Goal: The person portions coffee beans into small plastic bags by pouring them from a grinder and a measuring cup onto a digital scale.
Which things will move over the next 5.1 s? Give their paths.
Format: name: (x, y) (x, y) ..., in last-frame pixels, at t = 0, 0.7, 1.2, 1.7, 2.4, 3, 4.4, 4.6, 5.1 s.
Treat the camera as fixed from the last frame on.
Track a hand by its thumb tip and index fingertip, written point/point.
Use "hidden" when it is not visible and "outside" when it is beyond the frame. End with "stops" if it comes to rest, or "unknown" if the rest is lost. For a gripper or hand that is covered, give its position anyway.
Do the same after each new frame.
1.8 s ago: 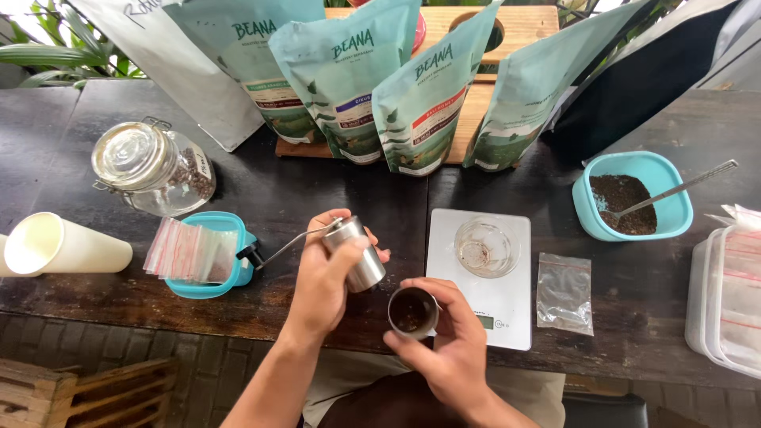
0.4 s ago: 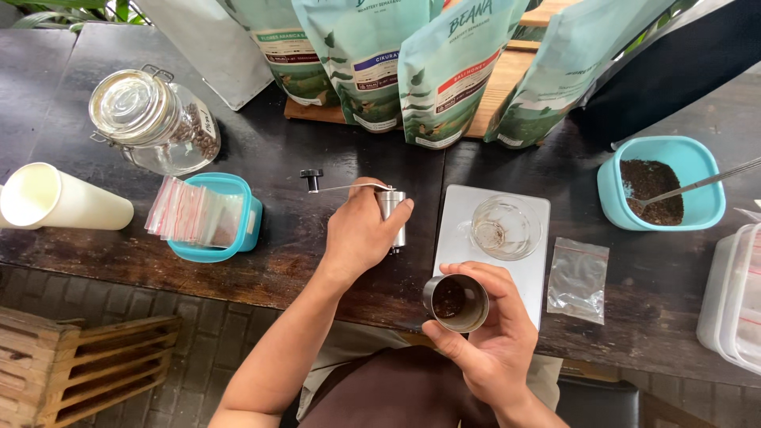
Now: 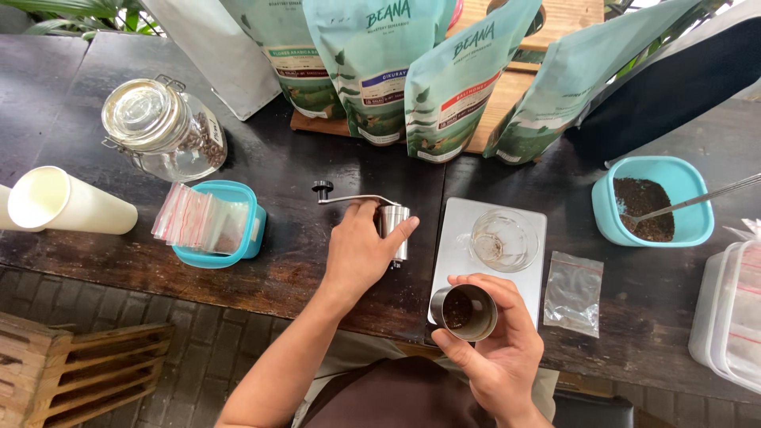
steel grinder catch cup: (464, 311) (511, 331) (567, 259) (552, 244) (547, 239) (539, 241) (617, 285) (639, 306) (656, 313)
left hand: (413, 219)/(385, 210) (413, 249)/(396, 229) (488, 274)/(482, 237) (502, 275)/(505, 215) (493, 278)/(498, 203) (490, 273)/(500, 192) (489, 271)/(501, 181) (485, 272)/(490, 186) (577, 272)/(581, 265)
right hand: (438, 332)/(468, 286) (480, 356)/(509, 305) (550, 271)/(573, 232) (556, 250)/(546, 225) (549, 251)/(544, 223) (533, 263)/(541, 225) (576, 297)/(637, 261) (599, 315)/(658, 290) (622, 317)/(681, 295)

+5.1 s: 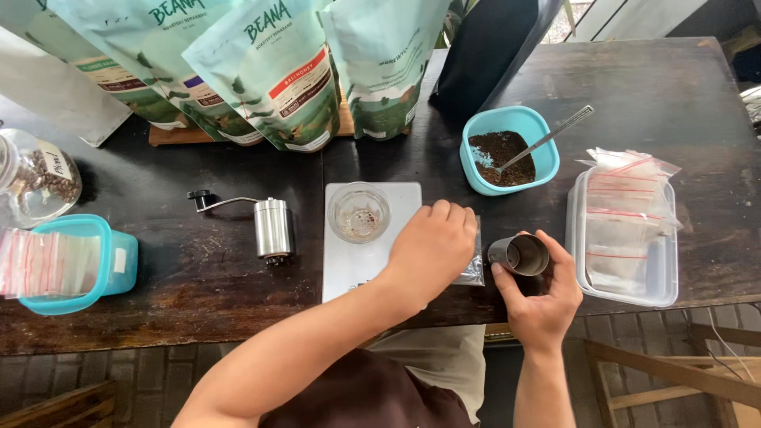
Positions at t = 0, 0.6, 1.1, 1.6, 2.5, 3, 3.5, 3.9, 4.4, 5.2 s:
steel grinder catch cup: (520, 254) (509, 256) (469, 257) (467, 259) (467, 259) (467, 259) (467, 259) (472, 258) (448, 269) (412, 275)
small clear zip bag: (470, 256) (464, 274) (384, 313) (392, 297) (388, 305) (393, 329) (387, 318) (389, 308) (398, 297) (392, 290)
left hand: (456, 232)/(460, 224) (439, 275)/(439, 280) (357, 323)/(352, 323) (394, 334)/(384, 328) (375, 335)/(376, 322) (404, 342)/(397, 298) (406, 339)/(387, 290) (411, 329)/(387, 279) (424, 317)/(393, 263) (426, 303)/(389, 250)
right hand: (499, 265)/(540, 233) (489, 268)/(528, 233) (454, 277)/(495, 228) (395, 341)/(397, 314) (414, 319)/(412, 313) (411, 314)/(411, 310) (482, 289)/(543, 240) (452, 269)/(480, 238) (441, 279)/(456, 242) (432, 298)/(411, 262)

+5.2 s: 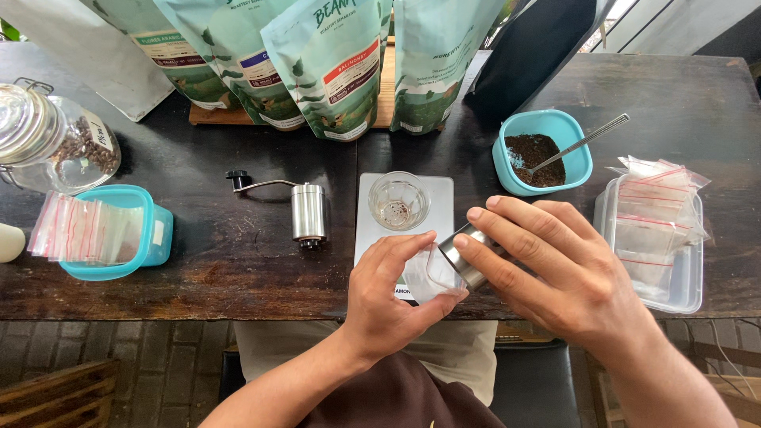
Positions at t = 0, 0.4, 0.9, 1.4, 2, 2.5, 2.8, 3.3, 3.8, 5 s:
steel grinder catch cup: (473, 253) (469, 252) (473, 249) (479, 248) (489, 243) (498, 235) (493, 232) (494, 231) (500, 226) (514, 220)
small clear zip bag: (432, 275) (430, 273) (431, 272) (433, 271) (436, 267) (438, 265) (435, 263) (438, 265) (440, 263) (446, 259)
left hand: (463, 289)/(432, 235) (468, 286)/(438, 230) (470, 286)/(439, 227) (476, 283)/(444, 226) (479, 280)/(447, 221) (480, 276)/(447, 217) (478, 277)/(444, 216) (482, 273)/(447, 211) (488, 272)/(450, 208) (494, 266)/(454, 203)
right hand: (488, 278)/(464, 244) (483, 266)/(455, 238) (494, 260)/(469, 237) (497, 238)/(474, 228) (497, 264)/(483, 224) (508, 266)/(496, 210) (509, 271)/(498, 199) (512, 274)/(495, 177) (523, 269)/(503, 159) (535, 241)/(518, 164)

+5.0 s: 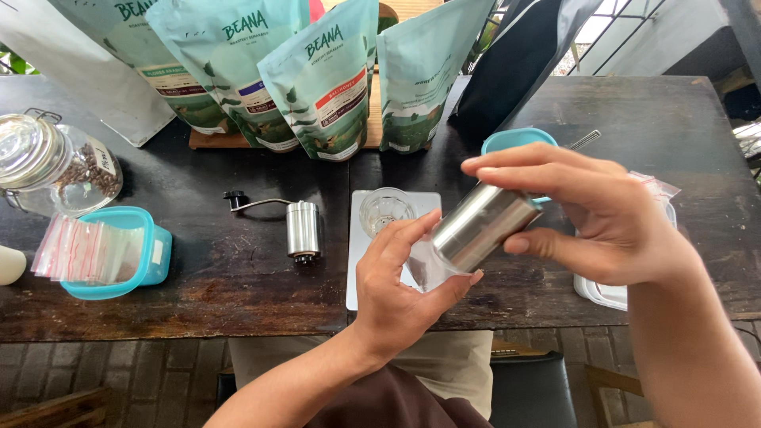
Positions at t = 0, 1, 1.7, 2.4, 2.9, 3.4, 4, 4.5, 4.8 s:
steel grinder catch cup: (485, 225) (487, 233) (488, 228) (489, 212) (508, 212) (491, 228) (503, 244) (498, 245) (518, 246)
small clear zip bag: (430, 266) (429, 268) (427, 268) (440, 265) (447, 260) (437, 268) (436, 270) (437, 278) (442, 276)
left hand: (476, 272)/(436, 214) (476, 278)/(441, 218) (476, 279)/(440, 220) (474, 279)/(438, 221) (479, 275)/(447, 222) (477, 274)/(444, 218) (470, 282)/(436, 232) (472, 284)/(439, 236) (477, 288)/(438, 236)
right hand: (508, 245)/(488, 176) (525, 257)/(502, 201) (528, 242)/(494, 182) (526, 208)/(500, 190) (537, 182)/(493, 170) (516, 231)/(487, 180) (537, 259)/(513, 189) (530, 270)/(507, 194) (558, 266)/(535, 191)

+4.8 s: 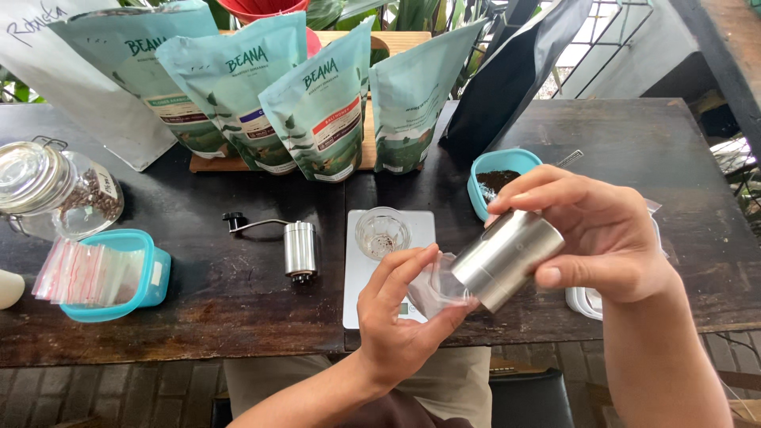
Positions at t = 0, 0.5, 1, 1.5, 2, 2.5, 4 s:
steel grinder catch cup: (507, 258) (492, 259) (510, 263) (488, 262) (503, 260) (481, 256) (481, 263)
small clear zip bag: (436, 289) (430, 291) (435, 289) (431, 295) (433, 293) (427, 293) (423, 303)
left hand: (471, 300)/(432, 251) (465, 297)/(431, 249) (469, 301)/(429, 251) (470, 301)/(432, 253) (468, 303)/(429, 254) (463, 300)/(426, 251) (443, 319)/(411, 272)
right hand: (544, 276)/(520, 207) (522, 279)/(503, 212) (545, 284)/(517, 209) (517, 281)/(494, 214) (537, 277)/(512, 208) (514, 270)/(493, 219) (465, 280)/(496, 239)

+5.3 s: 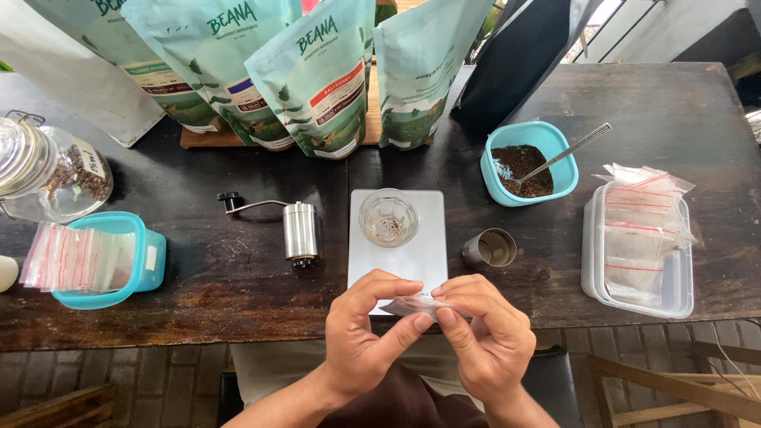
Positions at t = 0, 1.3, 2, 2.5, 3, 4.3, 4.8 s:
small clear zip bag: (415, 307) (415, 309) (409, 314) (410, 316) (410, 318) (410, 317) (400, 319)
left hand: (426, 316)/(420, 290) (411, 310)/(408, 308) (410, 314)/(404, 310) (407, 316)/(404, 310) (398, 318)/(391, 311) (397, 318)/(397, 312) (393, 321)/(390, 314)
right hand: (444, 311)/(440, 310) (424, 316)/(423, 314) (416, 317)/(419, 318) (419, 320)/(417, 318) (420, 318)/(424, 323) (407, 318)/(410, 316) (404, 317)/(411, 319)

